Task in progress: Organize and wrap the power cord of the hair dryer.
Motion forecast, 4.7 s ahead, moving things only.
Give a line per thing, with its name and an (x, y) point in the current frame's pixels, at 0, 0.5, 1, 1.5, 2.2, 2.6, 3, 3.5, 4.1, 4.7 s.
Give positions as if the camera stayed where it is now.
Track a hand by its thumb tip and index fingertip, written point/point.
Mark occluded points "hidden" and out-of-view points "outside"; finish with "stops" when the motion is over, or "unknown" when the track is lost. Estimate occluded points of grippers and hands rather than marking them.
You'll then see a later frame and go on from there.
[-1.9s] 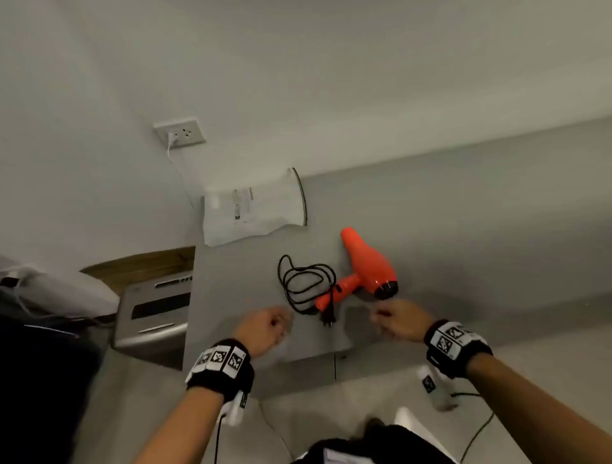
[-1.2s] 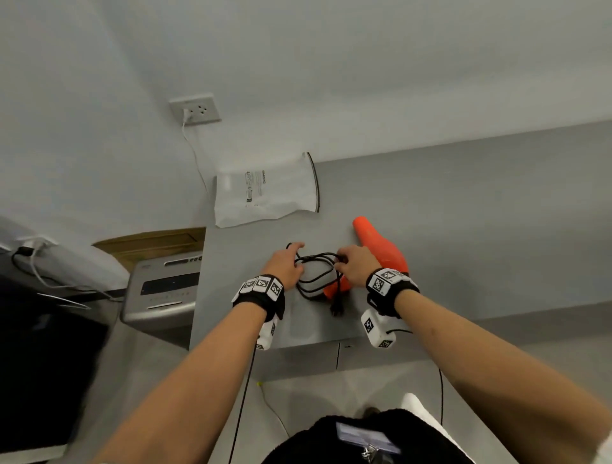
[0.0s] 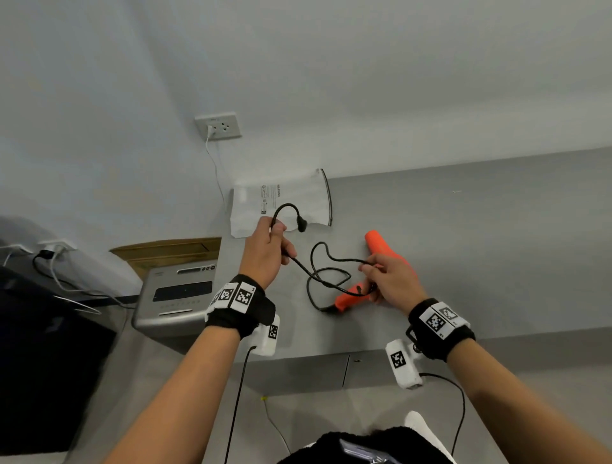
orange hair dryer with black cord: (381, 249) (379, 282) (392, 271) (362, 294) (355, 284) (382, 274) (346, 287) (318, 301) (315, 306) (309, 312)
left hand: (277, 222)/(284, 230) (352, 254)/(354, 251) (311, 253)/(311, 258) (328, 243)/(330, 246) (307, 203)/(317, 206) (314, 262)/(318, 273) (310, 223)/(321, 235) (306, 227)/(315, 227) (313, 229)/(327, 229) (318, 227)/(327, 255)
right hand: (364, 267)/(362, 270) (344, 225)/(343, 244) (440, 190)/(435, 205) (333, 234)/(335, 235) (319, 216)/(313, 195) (398, 159)/(389, 160) (342, 249)/(332, 230) (357, 211)/(351, 222) (317, 253)/(317, 256) (327, 230)/(339, 234)

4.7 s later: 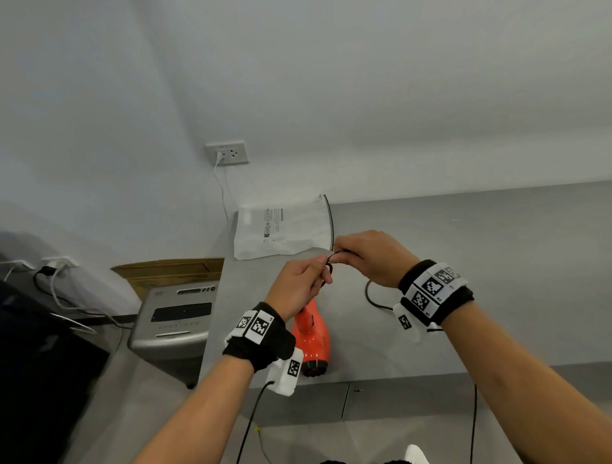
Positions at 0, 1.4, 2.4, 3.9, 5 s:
left hand: (322, 253)/(330, 281) (319, 253)/(335, 264) (320, 256)/(331, 252) (326, 251)/(324, 275) (305, 247)/(305, 267)
right hand: (330, 256)/(342, 260) (327, 264)/(326, 264) (343, 267)/(348, 275) (338, 270)/(343, 277) (377, 281)/(372, 287)

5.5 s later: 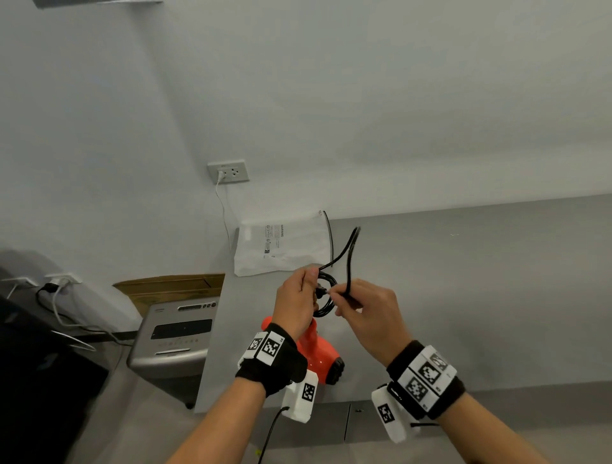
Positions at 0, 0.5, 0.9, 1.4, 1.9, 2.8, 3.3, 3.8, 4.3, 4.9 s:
left hand: (314, 268)/(317, 287) (317, 270)/(318, 294) (298, 268)/(299, 288) (305, 265)/(305, 287) (312, 267)/(314, 287) (314, 268)/(320, 288) (303, 265)/(314, 279) (310, 261)/(317, 284) (299, 268)/(309, 281) (300, 263)/(311, 280)
right hand: (333, 295)/(330, 296) (324, 323)/(318, 321) (405, 324)/(404, 336) (406, 268)/(400, 277) (327, 292)/(327, 298) (324, 309)/(319, 295) (324, 308)/(318, 293) (343, 295)/(345, 287) (321, 301)/(329, 258) (322, 307)/(313, 268)

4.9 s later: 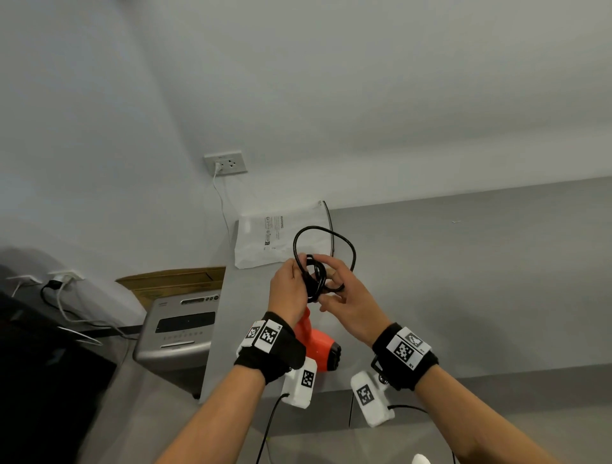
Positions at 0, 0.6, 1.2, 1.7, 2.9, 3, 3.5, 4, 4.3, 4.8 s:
orange hair dryer with black cord: (316, 345) (301, 322) (284, 313) (298, 325) (294, 331) (295, 331) (295, 328) (296, 328) (299, 328) (302, 328)
left hand: (300, 254)/(311, 270) (263, 246)/(275, 256) (251, 245)/(263, 254) (285, 251)/(294, 262) (297, 263)/(305, 286) (295, 258)/(300, 289) (294, 252)/(297, 284) (297, 249)/(306, 282) (314, 269)/(316, 270) (295, 254)/(302, 269)
right hand: (323, 297)/(313, 258) (362, 368)/(346, 356) (419, 379)/(415, 390) (313, 275)/(311, 293) (301, 288)/(302, 262) (302, 293)/(300, 268) (319, 284)/(306, 277) (319, 267)/(315, 268) (321, 264)/(320, 263) (315, 280)/(312, 275)

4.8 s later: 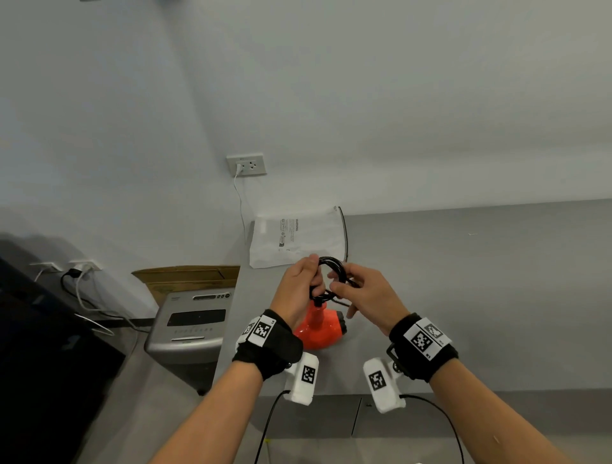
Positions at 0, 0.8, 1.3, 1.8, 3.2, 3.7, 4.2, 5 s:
left hand: (314, 255)/(320, 270) (295, 246)/(301, 261) (325, 248)/(336, 271) (333, 277)/(337, 273) (252, 229)/(258, 228) (340, 268)/(322, 258) (335, 271)/(340, 267) (302, 254)/(311, 237)
right hand: (332, 282)/(329, 277) (373, 372)/(380, 387) (348, 301)/(342, 304) (358, 266)/(347, 251) (353, 259)/(353, 264) (348, 256)/(343, 259) (340, 268)/(333, 270) (346, 277)/(343, 278)

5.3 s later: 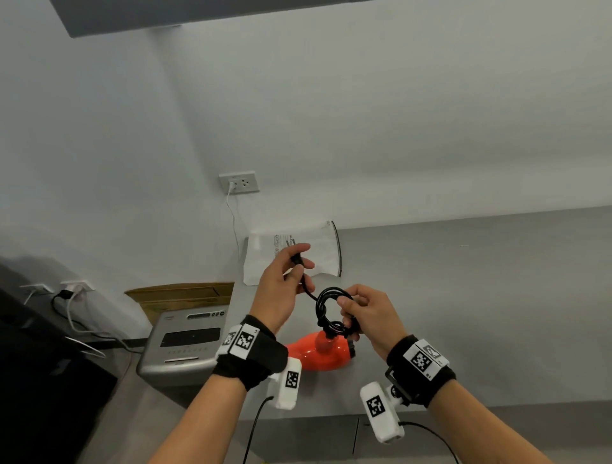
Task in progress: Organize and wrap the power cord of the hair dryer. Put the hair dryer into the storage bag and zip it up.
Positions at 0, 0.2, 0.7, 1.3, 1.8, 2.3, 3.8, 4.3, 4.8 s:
orange hair dryer with black cord: (322, 351) (323, 352) (318, 355) (327, 347) (336, 362) (331, 393) (331, 332) stops
left hand: (296, 266)/(309, 248) (315, 271)/(311, 236) (331, 295)/(330, 293) (343, 278)/(338, 281) (350, 333)/(350, 309) (362, 364)/(360, 339) unknown
right hand: (340, 299)/(339, 303) (345, 296)/(344, 295) (355, 288)/(348, 281) (345, 289)/(345, 277) (382, 267)/(381, 265) (441, 309)/(441, 306) unknown

